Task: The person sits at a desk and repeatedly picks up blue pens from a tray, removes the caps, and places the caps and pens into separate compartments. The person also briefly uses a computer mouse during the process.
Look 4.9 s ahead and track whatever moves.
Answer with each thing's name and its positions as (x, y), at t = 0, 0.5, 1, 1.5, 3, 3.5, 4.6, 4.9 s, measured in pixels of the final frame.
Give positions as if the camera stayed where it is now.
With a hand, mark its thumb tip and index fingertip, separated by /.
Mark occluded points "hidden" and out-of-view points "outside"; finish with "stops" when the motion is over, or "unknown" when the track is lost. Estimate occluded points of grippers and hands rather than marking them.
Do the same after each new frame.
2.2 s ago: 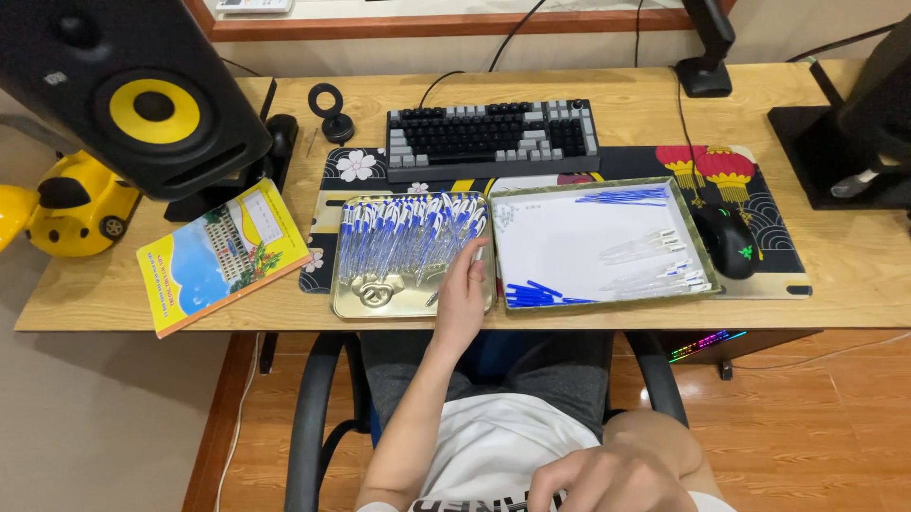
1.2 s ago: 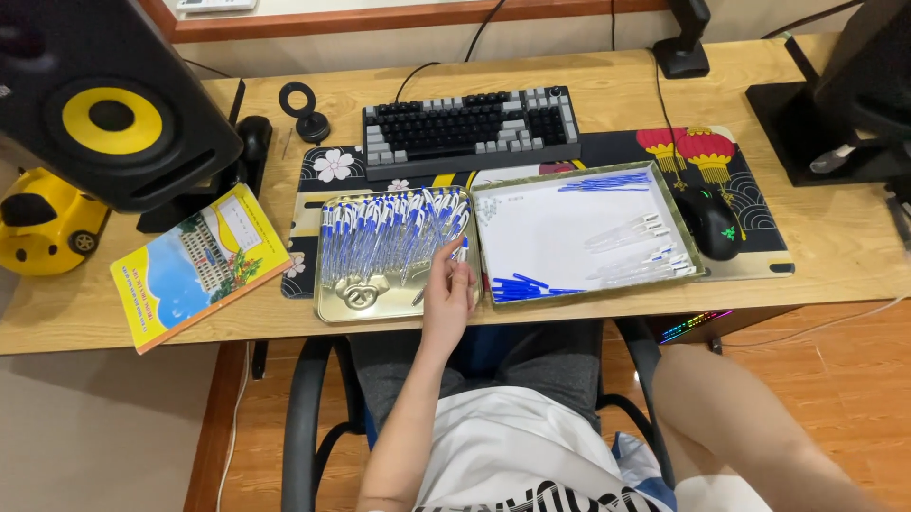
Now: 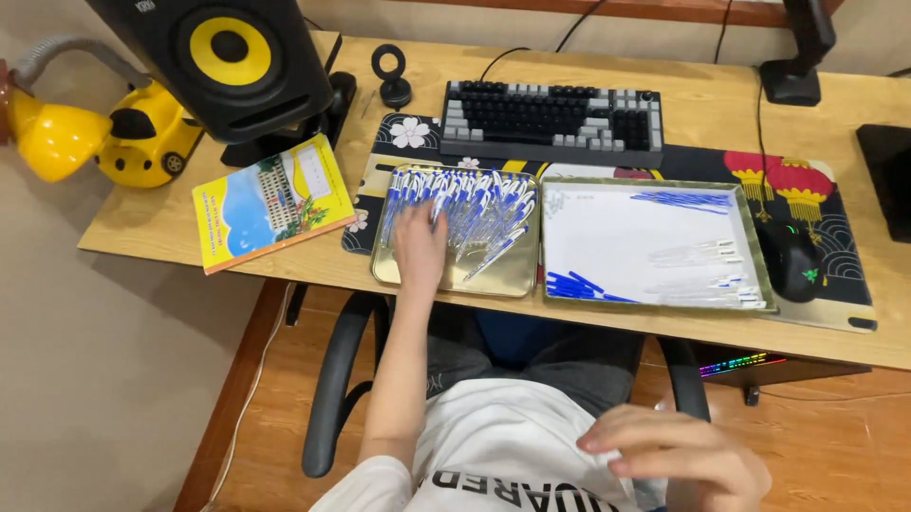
clear pen barrel with white clip: hidden hidden hidden (547, 307) hidden hidden (518, 311) (513, 309)
left hand: (443, 213)/(434, 197) (502, 256)/(510, 241) (515, 262)/(525, 249) (541, 270)/(570, 273) (544, 297)/(553, 297) (541, 298)/(548, 299) (539, 312)/(542, 299) (535, 308)/(541, 293)
right hand: (688, 506)/(614, 471) (691, 266)/(688, 250) (689, 263)/(691, 254) (553, 329)/(553, 322) (571, 215)/(565, 197) (573, 199)/(566, 183) (547, 309)/(539, 298) (625, 234)/(620, 218)

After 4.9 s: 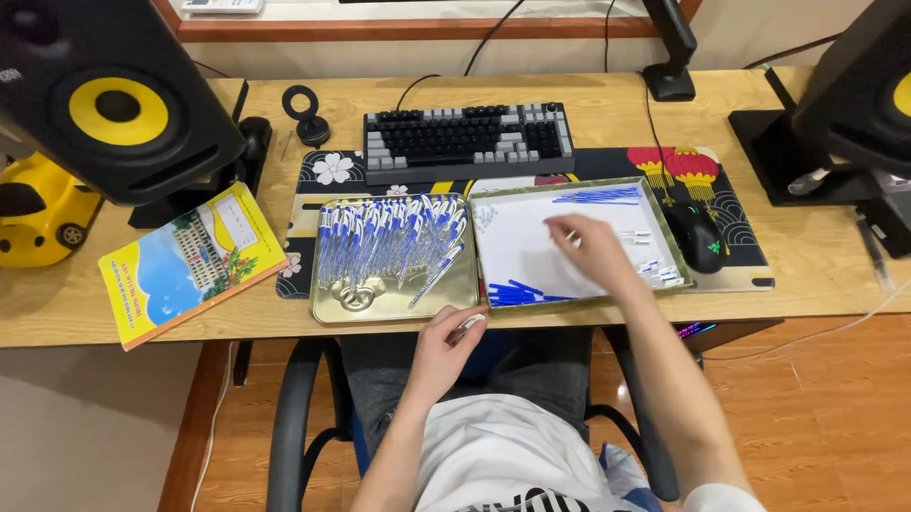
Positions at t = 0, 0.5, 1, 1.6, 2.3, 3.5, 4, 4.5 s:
clear pen barrel with white clip: (463, 329) (476, 313) (467, 310) (462, 270) (455, 279) (476, 279) (477, 279) (488, 280)
thin blue ink refill: hidden hidden hidden (545, 226) (478, 263) hidden hidden hidden
blue pen cap piece: hidden hidden hidden hidden (527, 289) (522, 258) stops
left hand: (483, 323)/(487, 308) (485, 313)/(491, 301) (476, 313)/(477, 297) (476, 269)/(478, 250) (475, 278)/(476, 258) (489, 282)/(492, 262) (490, 283)/(494, 262) (496, 284)/(503, 266)
right hand: (554, 238)/(547, 224) (601, 204)/(595, 194) (596, 193)/(589, 180) (539, 229)/(536, 224) (522, 282)/(521, 274) (525, 262)/(522, 248) (526, 259)/(521, 247) (526, 263)/(519, 258)

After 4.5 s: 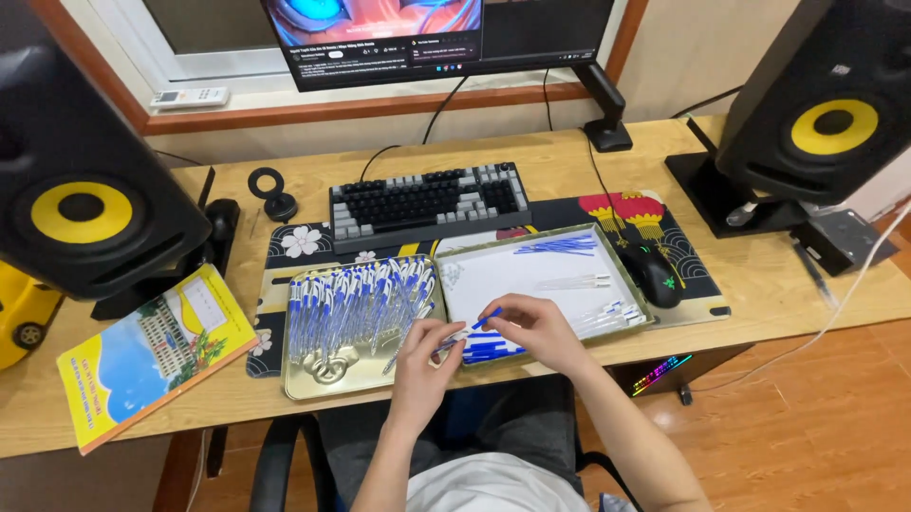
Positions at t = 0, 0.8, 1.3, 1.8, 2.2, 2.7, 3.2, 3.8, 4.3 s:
clear pen barrel with white clip: (448, 343) (460, 347) (440, 333) (457, 339) (417, 330) (405, 331) stops
left hand: (462, 344)/(467, 325) (467, 352)/(473, 341) (441, 343)/(450, 324) (462, 348)/(471, 329) (414, 338)/(414, 317) (407, 334)/(400, 313) outside (579, 488)/(601, 485) (507, 390)/(521, 385)
right hand: (488, 320)/(481, 315) (472, 326)/(470, 279) (544, 288)/(532, 253) (550, 300)/(538, 253) (553, 301)/(549, 261) (551, 286)/(543, 276) (570, 305)/(568, 293) (573, 292)/(578, 298) (585, 290)/(583, 294)

